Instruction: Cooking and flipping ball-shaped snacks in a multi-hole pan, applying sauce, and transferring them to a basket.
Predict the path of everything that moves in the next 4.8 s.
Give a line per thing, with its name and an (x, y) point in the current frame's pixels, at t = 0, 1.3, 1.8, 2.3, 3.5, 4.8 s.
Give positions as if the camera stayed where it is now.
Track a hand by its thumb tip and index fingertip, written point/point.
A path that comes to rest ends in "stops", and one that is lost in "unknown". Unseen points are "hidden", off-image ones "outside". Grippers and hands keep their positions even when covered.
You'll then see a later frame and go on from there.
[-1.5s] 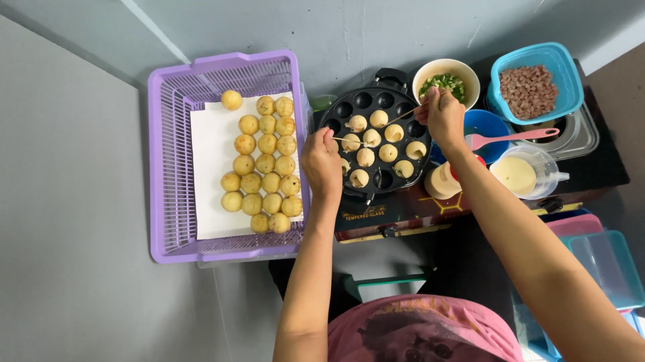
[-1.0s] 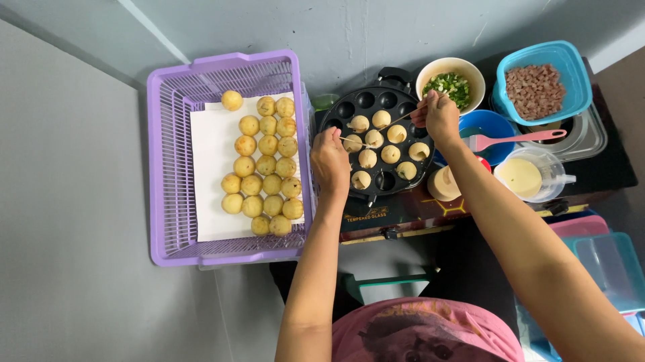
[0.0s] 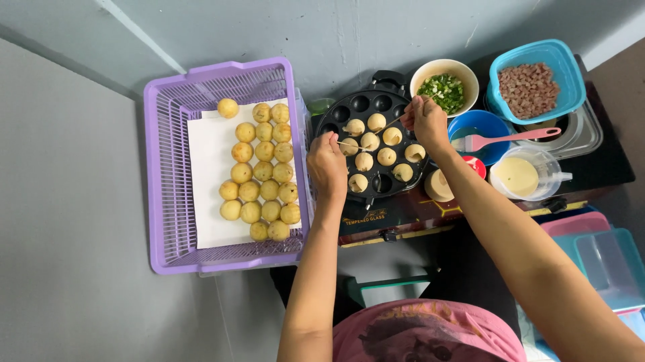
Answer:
wooden skewer: (399, 119) (396, 119) (389, 145) (391, 148) (398, 126) (406, 124)
right hand: (417, 96)/(405, 111) (413, 99)/(403, 115) (400, 130)/(394, 147) (406, 138)/(401, 155) (414, 111)/(402, 123) (426, 106)/(415, 120)

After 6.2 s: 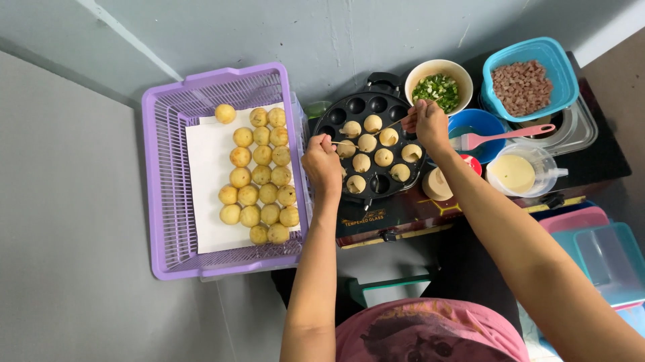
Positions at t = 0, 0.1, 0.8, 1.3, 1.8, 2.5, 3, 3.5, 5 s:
wooden skewer: (401, 121) (401, 121) (396, 132) (397, 124) (395, 129) (394, 129) (407, 124) (395, 136) (400, 135)
right hand: (421, 98)/(410, 112) (421, 98)/(410, 112) (403, 120)/(399, 130) (408, 111)/(403, 119) (407, 116)/(402, 125) (412, 111)/(401, 124) (420, 113)/(409, 124) (414, 120)/(405, 132) (421, 114)/(410, 127)

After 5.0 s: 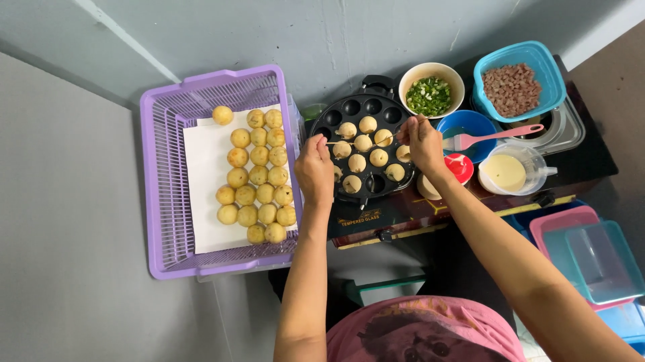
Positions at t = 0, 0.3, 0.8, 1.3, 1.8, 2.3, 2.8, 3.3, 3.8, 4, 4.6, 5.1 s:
wooden skewer: (336, 143) (333, 146) (347, 146) (357, 143) (358, 140) (392, 196) (398, 238) (375, 237) (364, 237) (359, 239) (349, 240) (348, 241)
wooden skewer: (393, 137) (402, 126) (417, 118) (414, 120) (410, 120) (410, 165) (387, 214) (337, 231) (321, 234) (315, 237) (305, 242) (303, 241)
squeeze bottle with red cap: (447, 177) (447, 177) (447, 177) (447, 177) (447, 177) (447, 177) (447, 177) (446, 181) (434, 153) (422, 139) (433, 135) (429, 137)
left hand: (323, 138)/(322, 137) (321, 143)/(320, 141) (334, 139)/(335, 139) (347, 136)/(346, 137) (347, 135)/(347, 136) (382, 171)/(385, 158) (392, 219)/(388, 219) (343, 230)/(347, 225) (327, 232)/(330, 228) (320, 235)/(324, 229) (311, 239)/(314, 233) (311, 240)/(313, 234)
right hand: (413, 117)/(402, 129) (426, 111)/(413, 122) (441, 98)/(431, 111) (440, 97)/(426, 111) (428, 96)/(420, 112) (408, 148)/(413, 147) (382, 224)/(393, 214) (427, 191)/(464, 167) (425, 174)/(450, 134) (422, 165)/(435, 122) (432, 154)/(426, 116) (432, 149)/(418, 118)

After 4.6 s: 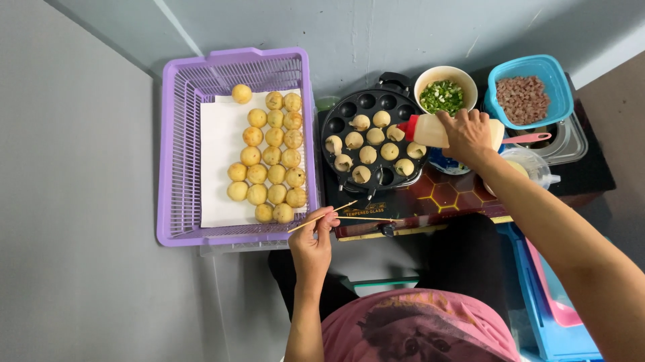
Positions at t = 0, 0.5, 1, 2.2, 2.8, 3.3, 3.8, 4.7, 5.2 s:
wooden skewer: (367, 218) (365, 219) (366, 219) (382, 225) (403, 223) (414, 193) (368, 116) (372, 128) (372, 127)
wooden skewer: (322, 216) (321, 216) (322, 216) (341, 213) (380, 198) (417, 176) (451, 114) (440, 116) (438, 116)
squeeze bottle with red cap: (448, 132) (445, 133) (444, 133) (454, 162) (449, 180) (461, 172) stops
left hand: (329, 214)/(332, 209) (329, 215)/(332, 209) (329, 214)/(332, 209) (350, 212)/(353, 208) (403, 204)/(402, 203) (409, 169)/(408, 175) (352, 111)/(353, 108) (362, 119)/(361, 119) (362, 118)/(362, 118)
right hand: (444, 152)/(443, 114) (444, 147)/(435, 115) (445, 140)/(434, 114) (438, 171)/(467, 145) (443, 203)/(481, 170) (413, 159)/(407, 154) (480, 92)/(463, 101) (468, 102)/(450, 110) (465, 98)/(449, 108)

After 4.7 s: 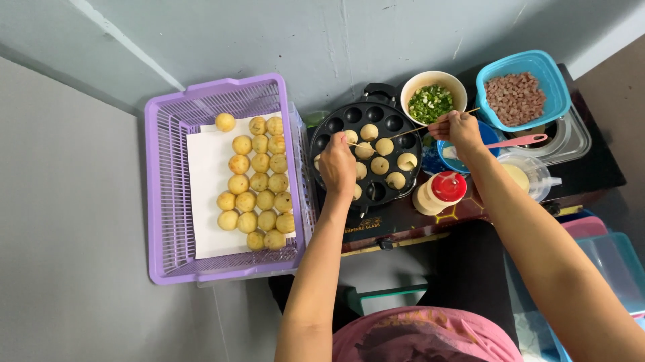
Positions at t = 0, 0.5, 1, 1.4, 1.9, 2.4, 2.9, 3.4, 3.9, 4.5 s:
wooden skewer: (356, 146) (355, 145) (357, 146) (358, 145) (357, 149) (360, 146) (357, 164) (365, 239) (362, 254) (314, 229)
wooden skewer: (427, 126) (425, 126) (426, 128) (426, 126) (422, 124) (426, 126) (444, 139) (379, 252) (388, 252) (406, 203)
left hand: (345, 138)/(345, 137) (345, 138)/(345, 137) (346, 138)/(346, 138) (348, 136)/(348, 139) (344, 140)/(343, 139) (348, 138)/(348, 138) (340, 154)/(338, 143) (352, 241)/(348, 229) (339, 246)/(340, 244) (297, 239)/(298, 233)
right hand: (454, 110)/(437, 119) (450, 106)/(436, 117) (451, 110)/(436, 120) (452, 107)/(438, 117) (445, 104)/(432, 115) (451, 105)/(437, 116) (468, 110)/(453, 127) (368, 246)/(374, 243) (388, 238)/(385, 233) (427, 202)/(413, 202)

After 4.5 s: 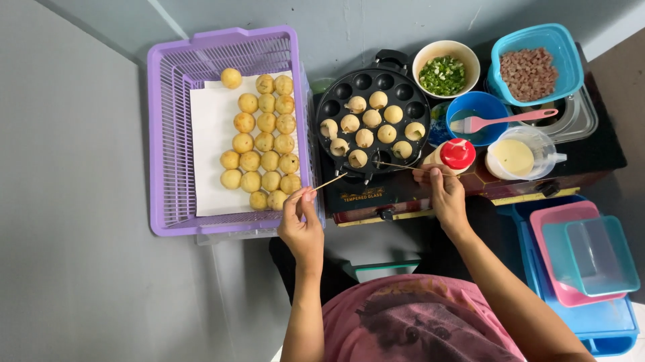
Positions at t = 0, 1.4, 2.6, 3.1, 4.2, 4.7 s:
wooden skewer: (322, 185) (338, 162) (344, 173) (348, 172) (383, 154) (363, 147)
wooden skewer: (413, 168) (397, 161) (405, 163) (403, 167) (424, 165) (444, 152)
left hand: (304, 194)/(306, 188) (329, 161)/(330, 158) (329, 173)/(330, 170) (333, 174)/(334, 170) (378, 154)/(377, 150) (349, 151)/(351, 147)
right hand: (435, 167)/(420, 167) (422, 161)/(407, 159) (420, 172)/(411, 168) (417, 180)/(409, 175) (437, 170)/(431, 169) (461, 155)/(453, 155)

